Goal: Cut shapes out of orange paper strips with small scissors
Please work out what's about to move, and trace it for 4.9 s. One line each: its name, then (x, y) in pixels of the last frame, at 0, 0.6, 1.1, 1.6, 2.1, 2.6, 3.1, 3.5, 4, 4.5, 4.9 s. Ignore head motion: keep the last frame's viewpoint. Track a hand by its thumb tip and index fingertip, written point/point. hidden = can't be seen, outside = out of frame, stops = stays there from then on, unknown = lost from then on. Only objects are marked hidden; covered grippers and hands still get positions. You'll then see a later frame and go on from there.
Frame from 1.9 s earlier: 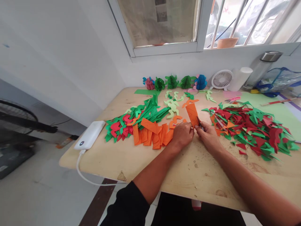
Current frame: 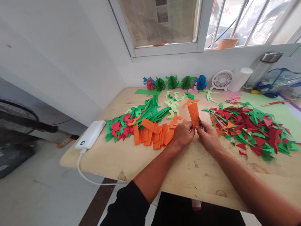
orange paper strip: (194, 114) (196, 112) (191, 109) (186, 110) (188, 110) stops
left hand: (192, 129)/(194, 131) (196, 127)/(199, 125) (193, 120)/(191, 124) (189, 119)/(187, 122) (192, 121)/(189, 124) (192, 121)/(189, 124) (192, 120)/(189, 123) (191, 120)/(188, 124) (192, 121)/(188, 124) stops
right hand: (195, 126)/(196, 129) (197, 124)/(200, 130) (199, 122)/(197, 127) (199, 120)/(197, 128) (198, 122)/(195, 128) (196, 123)/(195, 129) (200, 120)/(198, 128) (197, 122)/(196, 129) (196, 123)/(195, 130) (194, 124)/(193, 131) (193, 125)/(193, 131)

